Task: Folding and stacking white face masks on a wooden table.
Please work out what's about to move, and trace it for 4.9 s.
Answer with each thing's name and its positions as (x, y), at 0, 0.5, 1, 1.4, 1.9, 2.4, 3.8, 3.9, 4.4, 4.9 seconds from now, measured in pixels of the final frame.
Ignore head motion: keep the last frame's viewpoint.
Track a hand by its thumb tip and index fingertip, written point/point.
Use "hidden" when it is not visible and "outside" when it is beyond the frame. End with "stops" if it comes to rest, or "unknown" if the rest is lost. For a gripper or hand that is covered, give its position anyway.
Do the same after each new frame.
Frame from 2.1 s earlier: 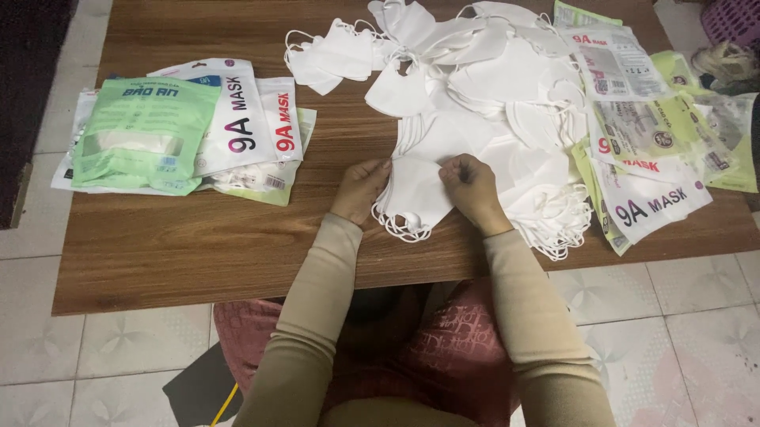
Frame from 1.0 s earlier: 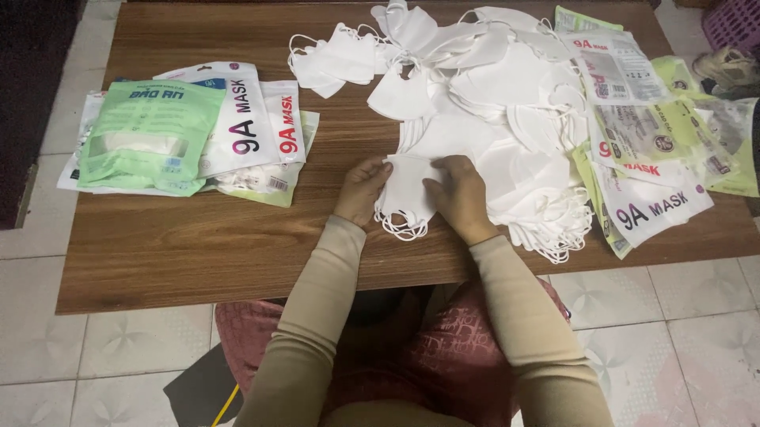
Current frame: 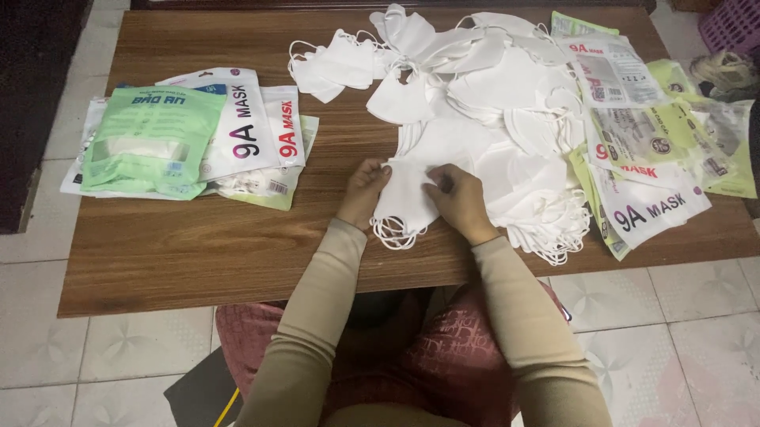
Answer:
stack of white face masks: (407, 198) (408, 195) (409, 194) (407, 206) (408, 203) (407, 206) (404, 210) (403, 214) (406, 198) (411, 195)
white face mask: hidden (477, 151) (460, 129) (412, 197) hidden hidden hidden hidden hidden hidden
white face mask: hidden hidden hidden (471, 149) (458, 150) (455, 151) (451, 149) (432, 169) hidden hidden
right hand: (427, 187)/(431, 177) (456, 173)/(473, 150) (491, 145)/(490, 145) (436, 198)/(438, 189) (467, 154)/(485, 125) (478, 155)/(483, 149) (489, 144)/(491, 140) (466, 159)/(469, 154) (442, 183)/(445, 167) (455, 222)/(449, 209)

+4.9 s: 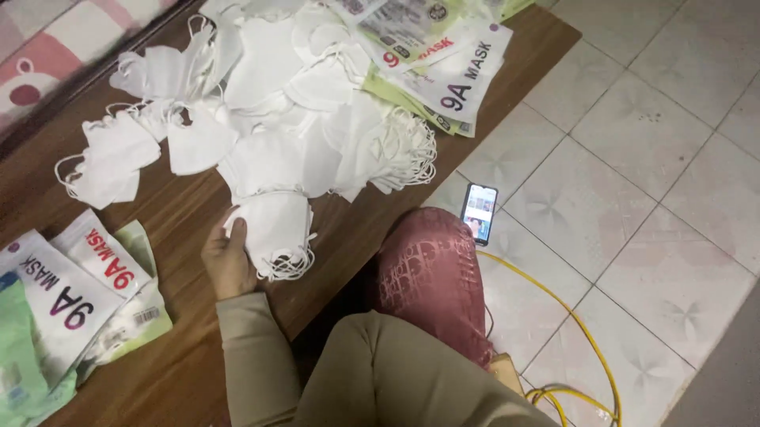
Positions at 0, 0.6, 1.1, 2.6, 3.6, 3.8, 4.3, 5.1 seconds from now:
stack of white face masks: (275, 230) (282, 244) (276, 232) (270, 234) (282, 238) stops
white face mask: hidden hidden hidden hidden (299, 149) (300, 151) (301, 152) (277, 161)
left hand: (243, 221)/(233, 209) (248, 226)/(238, 215) (241, 225)/(235, 216) (235, 230)/(228, 228) (252, 236)/(247, 226) stops
right hand: (306, 245)/(295, 237) (257, 198)/(254, 190) (288, 146)/(283, 144) (286, 154)/(282, 158) (326, 140)/(328, 116) (331, 138)/(327, 112) (334, 136)/(328, 112) (310, 133)/(306, 131)

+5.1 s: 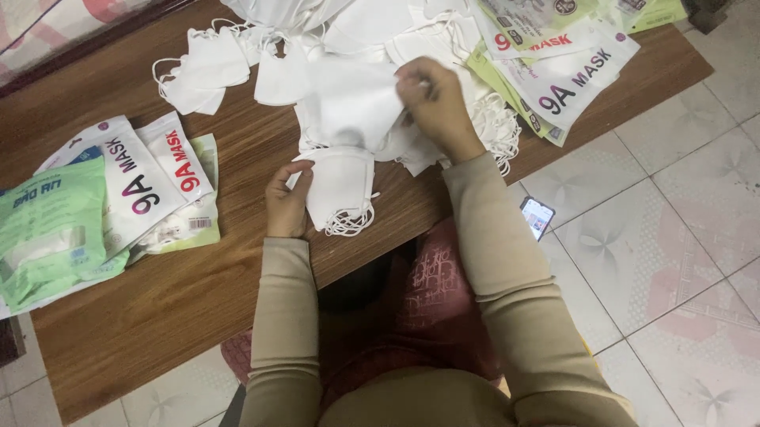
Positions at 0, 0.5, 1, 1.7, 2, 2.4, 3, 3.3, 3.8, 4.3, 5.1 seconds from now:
stack of white face masks: (338, 186) (337, 185) (333, 179) (311, 170) (297, 179) (277, 188) (304, 188) (340, 186) (340, 170) (336, 169) (334, 175)
white face mask: (359, 104) (339, 179) hidden hidden hidden hidden hidden hidden hidden hidden hidden
small bunch of folded white masks: (315, 125) (315, 125) (315, 125) (315, 125) (315, 125) (326, 115) (342, 79) (420, 81) (414, 83) hidden hidden
white face mask: hidden hidden hidden hidden hidden hidden hidden hidden (429, 72) (428, 76) (353, 129)
left hand: (309, 174)/(310, 166) (302, 168)/(303, 163) (301, 166)/(301, 158) (267, 158)/(284, 146) (259, 171)/(272, 158) (247, 173)/(268, 162) (269, 170)/(279, 167) (303, 167)/(306, 170) (311, 152)/(313, 148) (305, 154)/(301, 145) (291, 151)/(313, 149)
right hand: (398, 84)/(395, 80) (370, 117)/(372, 109) (398, 78)/(394, 68) (330, 141)/(326, 127) (331, 123)/(336, 115) (329, 148)/(338, 94) (370, 84)/(354, 67) (441, 120)/(438, 95) (433, 88)/(465, 45) (456, 63)/(467, 46) (369, 119)/(375, 107)

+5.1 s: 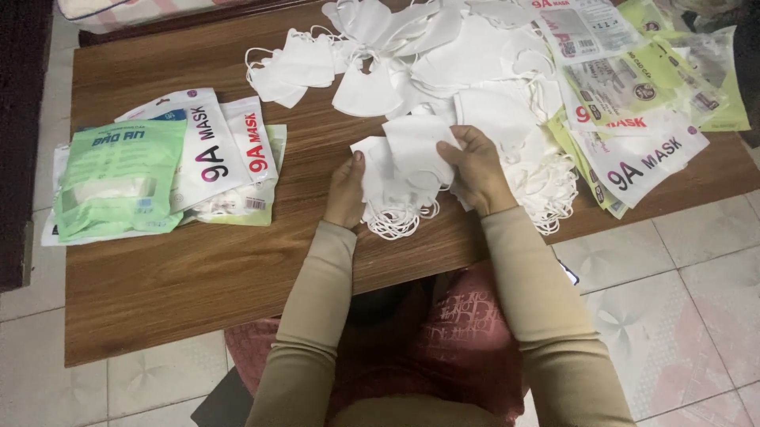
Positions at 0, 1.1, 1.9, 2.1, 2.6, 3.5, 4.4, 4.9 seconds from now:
white face mask: (420, 147) (394, 168) hidden hidden hidden hidden hidden hidden
white face mask: (493, 113) (493, 113) (489, 116) (481, 117) (396, 170) hidden hidden hidden
white face mask: hidden hidden hidden hidden (490, 118) (485, 119) (401, 176) hidden
left hand: (356, 152)/(374, 155) (367, 160)/(373, 161) (386, 176)/(380, 149) (385, 171)/(384, 153) (374, 165)/(347, 132) (382, 172)/(387, 161) (383, 171)/(377, 144) (383, 175)/(379, 151)
right hand: (439, 142)/(445, 132) (405, 158)/(426, 120) (516, 112)/(527, 104) (513, 107)/(524, 98) (412, 156)/(418, 147) (530, 102)/(536, 98) (418, 123)/(415, 115) (372, 112)/(370, 106)

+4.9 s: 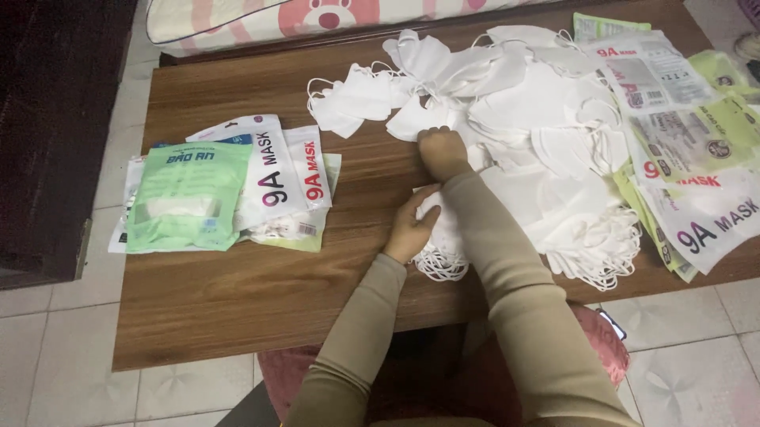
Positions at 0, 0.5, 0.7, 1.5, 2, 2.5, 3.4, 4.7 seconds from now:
stack of white face masks: (442, 231) (461, 227) (461, 227) (458, 226) (455, 227) (456, 222) (455, 230) (449, 243)
white face mask: (417, 120) (598, 129) (550, 184) (553, 173) (469, 206) hidden hidden hidden
white face mask: hidden hidden hidden hidden (553, 177) (540, 178) (466, 205) hidden
bunch of small white masks: (353, 100) (353, 100) (353, 100) (353, 100) (353, 100) (353, 100) (353, 100) (368, 82)
left hand: (440, 210)/(439, 186) (444, 212)/(446, 185) (445, 209)/(441, 181) (443, 214)/(448, 205) (442, 208)/(443, 198) (443, 213)/(445, 201) (445, 208)/(442, 184) (459, 222)/(458, 204)
right hand: (431, 146)/(429, 140) (626, 141)/(628, 124) (558, 165)/(561, 148) (588, 159)/(597, 149) (481, 196)/(487, 190) (548, 181)/(584, 151) (493, 192)/(498, 183) (392, 97)/(392, 81)

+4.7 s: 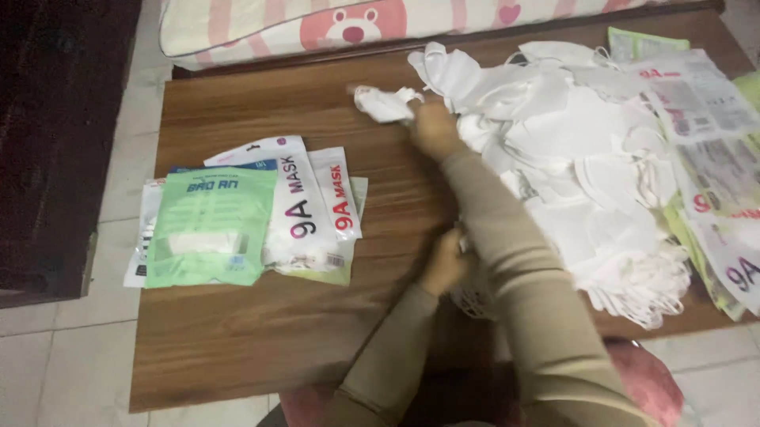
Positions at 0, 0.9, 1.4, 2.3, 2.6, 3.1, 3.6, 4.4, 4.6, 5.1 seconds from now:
stack of white face masks: (471, 273) (486, 258) (491, 261) (488, 267) (491, 262) (493, 262) stops
bunch of small white masks: (386, 104) (589, 208) hidden hidden hidden hidden hidden hidden hidden hidden
white face mask: hidden hidden (551, 192) (503, 250) hidden hidden hidden hidden hidden hidden
white face mask: hidden hidden hidden (577, 201) (577, 201) (571, 207) (591, 215) (517, 255) (519, 257) (502, 256)
left hand: (482, 251)/(480, 232) (473, 245)/(471, 219) (477, 249)/(477, 227) (474, 243)/(475, 230) (475, 244)/(480, 235) (475, 245)/(478, 236) (472, 237)/(477, 233) (471, 234)/(471, 232) (465, 233)/(470, 228) (455, 232)/(461, 225)
right hand: (411, 120)/(410, 103) (603, 215)/(602, 192) (561, 219)/(573, 164) (517, 285)/(520, 254) (582, 232)/(590, 203) (604, 228)/(596, 203) (653, 205)/(641, 190) (560, 245)/(556, 220) (576, 235)/(565, 219) (536, 248)/(533, 216)

